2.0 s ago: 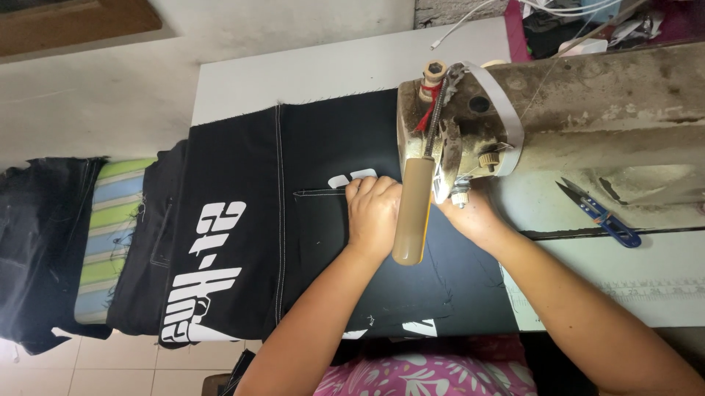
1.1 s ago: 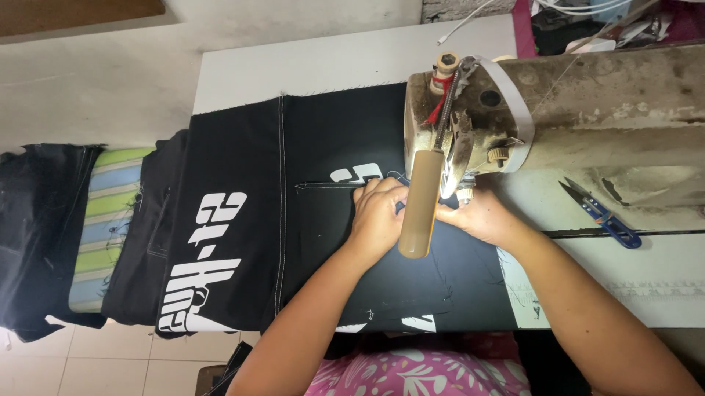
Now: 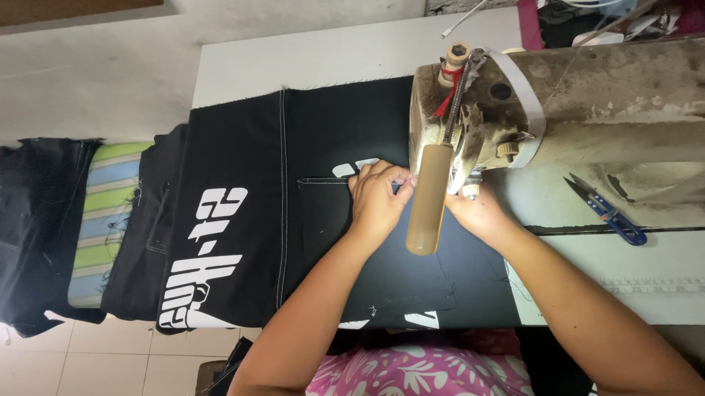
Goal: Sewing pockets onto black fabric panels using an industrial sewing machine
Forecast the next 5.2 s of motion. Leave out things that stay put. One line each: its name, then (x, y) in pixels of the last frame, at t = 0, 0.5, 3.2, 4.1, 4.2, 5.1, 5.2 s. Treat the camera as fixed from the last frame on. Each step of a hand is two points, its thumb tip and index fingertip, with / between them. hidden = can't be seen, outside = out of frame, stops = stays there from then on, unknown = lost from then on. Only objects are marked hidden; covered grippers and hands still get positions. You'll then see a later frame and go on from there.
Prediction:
black fabric panel with white print and pocket: (327, 209) (327, 210) (314, 221) (305, 210) (304, 206) (312, 213) (319, 210)
left hand: (413, 183)/(409, 186) (415, 183)/(411, 185) (317, 209)/(310, 174) (309, 168)/(302, 167) (308, 167)/(302, 168) (330, 191)/(340, 167) (397, 226)/(401, 192)
right hand: (427, 180)/(431, 186) (429, 183)/(435, 186) (613, 240)/(611, 235) (391, 308)/(384, 292) (396, 307)/(387, 295) (397, 314)/(391, 306) (406, 317)/(401, 307)

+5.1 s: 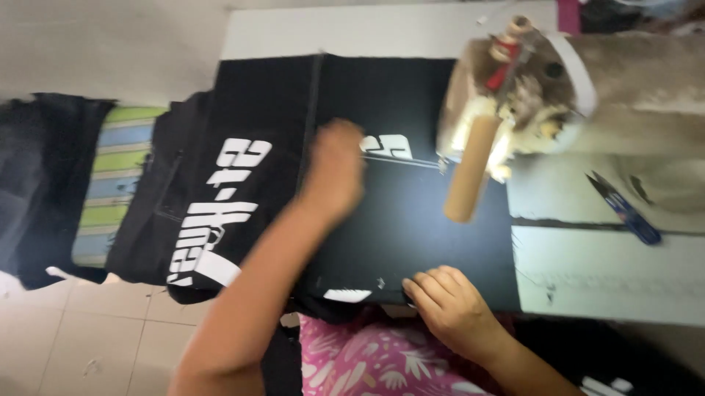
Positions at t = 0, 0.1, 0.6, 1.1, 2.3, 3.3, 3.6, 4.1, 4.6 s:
black fabric panel with white print and pocket: (336, 187) (343, 184) (349, 193) (349, 190) (326, 170) (337, 164) (340, 166) stops
left hand: (353, 168)/(365, 146) (417, 208)/(424, 175) (434, 224)/(434, 191) (438, 233)/(440, 204) (372, 182)/(370, 143) (289, 188)/(299, 163) (398, 209)/(404, 202) (421, 231)/(423, 216) (408, 235)/(429, 219)
right hand: (413, 293)/(407, 284) (423, 295)/(417, 286) (445, 270)/(458, 257) (447, 282)/(443, 261) (473, 268)/(438, 254) (477, 235)/(441, 229) (441, 230)/(443, 223) (444, 230)/(451, 228) (451, 249)/(443, 230)

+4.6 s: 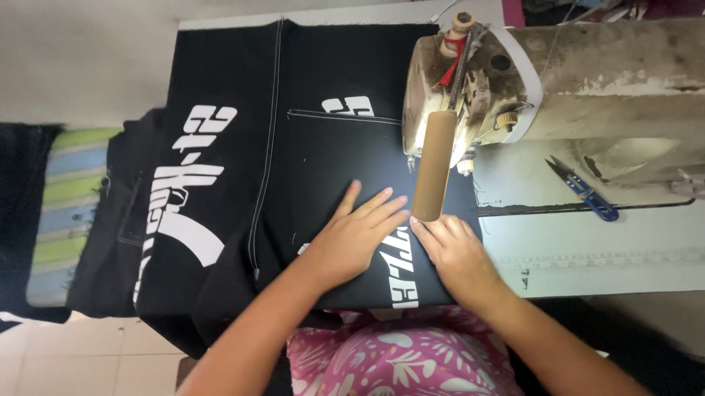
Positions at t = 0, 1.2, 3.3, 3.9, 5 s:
black fabric panel with white print and pocket: (308, 171) (306, 175) (300, 164) (311, 174) (368, 228)
left hand: (381, 237)/(400, 218) (387, 249)/(407, 223) (382, 189)/(395, 165) (381, 204)/(390, 171) (415, 224)/(405, 184)
right hand: (424, 246)/(414, 227) (442, 237)/(430, 237) (634, 156)/(613, 149) (466, 267)/(479, 224) (421, 257)/(419, 223)

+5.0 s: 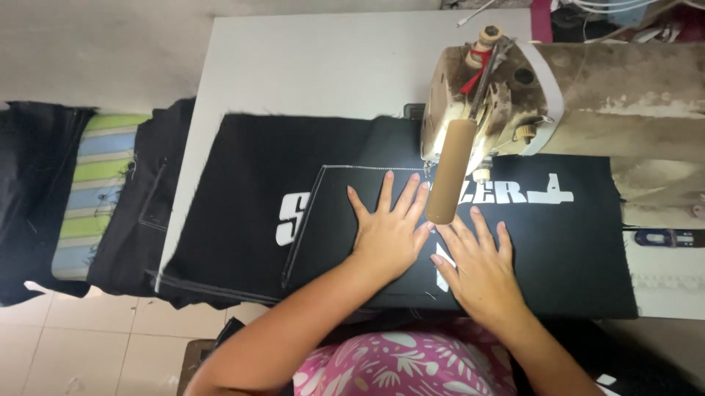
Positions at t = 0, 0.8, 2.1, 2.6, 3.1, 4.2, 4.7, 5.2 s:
black fabric panel with white print and pocket: (386, 225) (382, 241) (393, 227) (395, 226) (398, 229) (397, 229) (390, 226) (376, 227)
left hand: (432, 226)/(425, 186) (298, 194)/(311, 169) (417, 233)/(422, 197) (420, 230)/(421, 195) (416, 229)/(417, 195) (417, 227)/(423, 195) (417, 234)/(427, 201) (407, 256)/(423, 222)
right hand: (436, 258)/(437, 224) (421, 309)/(405, 279) (424, 262)/(449, 236) (448, 304)/(453, 338) (422, 247)/(440, 255) (426, 262)/(428, 240) (477, 286)/(432, 274) (465, 276)/(431, 269)

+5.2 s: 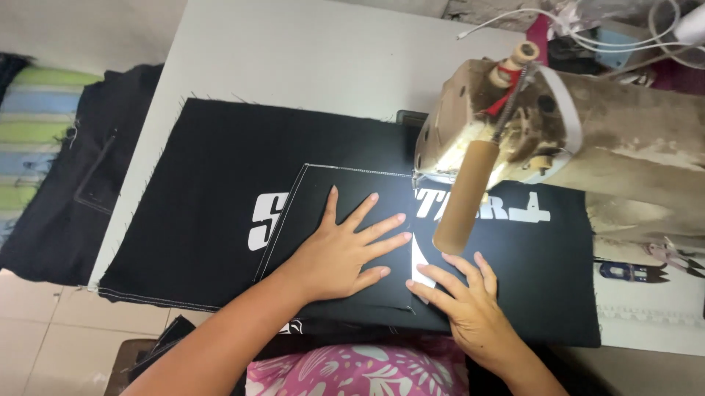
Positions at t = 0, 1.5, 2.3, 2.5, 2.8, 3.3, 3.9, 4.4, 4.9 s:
black fabric panel with white print and pocket: (358, 236) (358, 222) (377, 224) (382, 223) (378, 223) (375, 216) (380, 217) (376, 222) (388, 242)
left hand: (389, 271)/(409, 237) (301, 143)/(316, 122) (399, 230)/(410, 192) (398, 233)/(415, 198) (397, 276)/(423, 257) (393, 252)/(395, 237) (394, 245)/(394, 236) (378, 254)/(406, 241) (375, 264)/(400, 246)
right hand: (445, 296)/(411, 285) (461, 243)/(420, 234) (412, 250)/(419, 247) (414, 247)/(413, 247) (432, 220)/(425, 216) (411, 252)/(409, 239) (414, 243)/(415, 236) (444, 271)/(421, 248) (506, 276)/(471, 252)

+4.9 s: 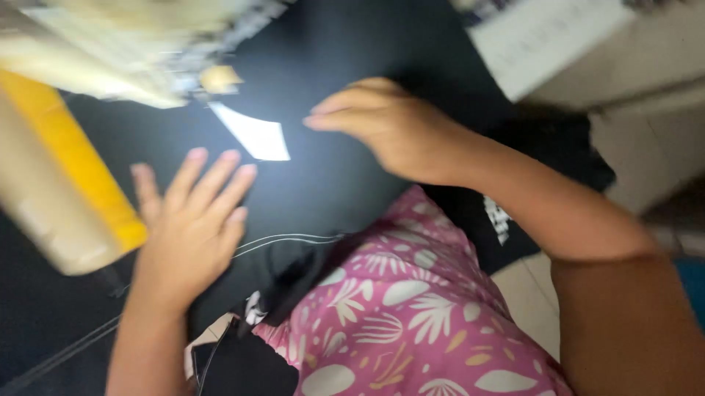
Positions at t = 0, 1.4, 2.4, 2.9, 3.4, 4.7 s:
black fabric panel with white print and pocket: (220, 187) (187, 178) (120, 175) (123, 169) (125, 167) (258, 158)
left hand: (241, 211)/(252, 172) (240, 213)/(237, 164) (211, 171)/(203, 117) (194, 146)/(192, 95) (188, 144)/(185, 92) (242, 168)/(211, 112)
right hand: (368, 119)/(312, 125) (312, 166)/(251, 158) (374, 18)/(347, 24) unknown

